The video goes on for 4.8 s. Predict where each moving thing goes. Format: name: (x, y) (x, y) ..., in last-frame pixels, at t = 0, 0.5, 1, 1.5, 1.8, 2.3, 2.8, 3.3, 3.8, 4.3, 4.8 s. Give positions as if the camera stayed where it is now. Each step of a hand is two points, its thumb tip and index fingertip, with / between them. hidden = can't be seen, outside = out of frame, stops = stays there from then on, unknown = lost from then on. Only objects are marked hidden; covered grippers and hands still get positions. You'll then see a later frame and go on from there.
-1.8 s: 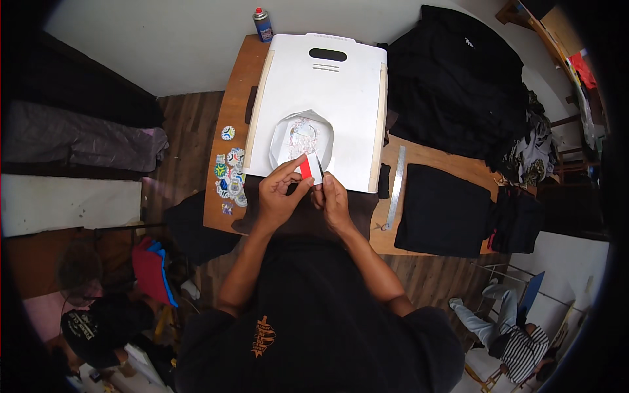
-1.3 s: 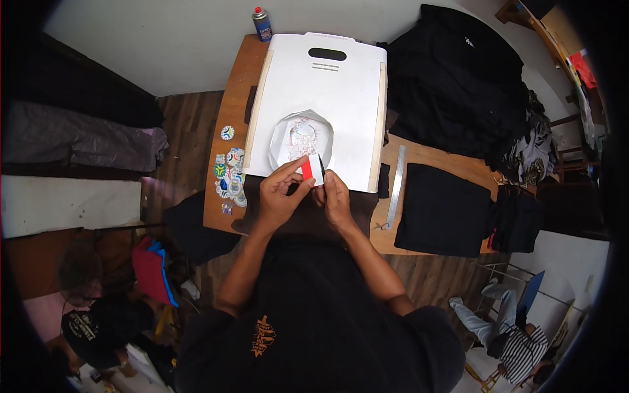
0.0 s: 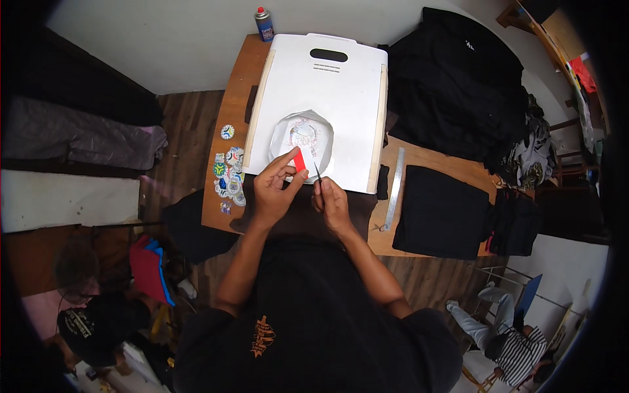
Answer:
black thread snips: (319, 180) (322, 179) (324, 173) (322, 173) (320, 173) (321, 170) (319, 180) (319, 181) (326, 178) (326, 155) (337, 162)
left hand: (301, 169)/(293, 143) (303, 169)/(295, 143) (307, 174)/(300, 146) (305, 177)/(299, 149) (304, 177)/(298, 149) (304, 178)/(299, 151) (299, 173)/(292, 146) (298, 171)/(291, 145) (300, 173)/(294, 149) (294, 170)/(293, 157) (298, 164)/(298, 152)
right hand: (323, 178)/(311, 191) (325, 178)/(314, 190) (328, 173)/(315, 186) (325, 170)/(311, 184) (323, 170)/(311, 184) (325, 169)/(312, 182) (324, 179)/(311, 192) (321, 181)/(310, 194) (329, 163)/(313, 168) (303, 155)/(305, 153) (316, 157)/(317, 160)

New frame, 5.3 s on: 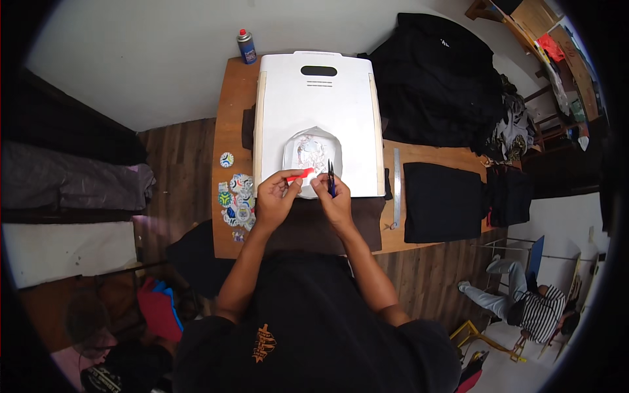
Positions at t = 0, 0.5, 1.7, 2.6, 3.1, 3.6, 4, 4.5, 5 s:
black thread snips: (331, 179) (323, 194) hidden (319, 199) stops
right hand: (309, 179)/(311, 181) (325, 197)/(309, 204) unknown

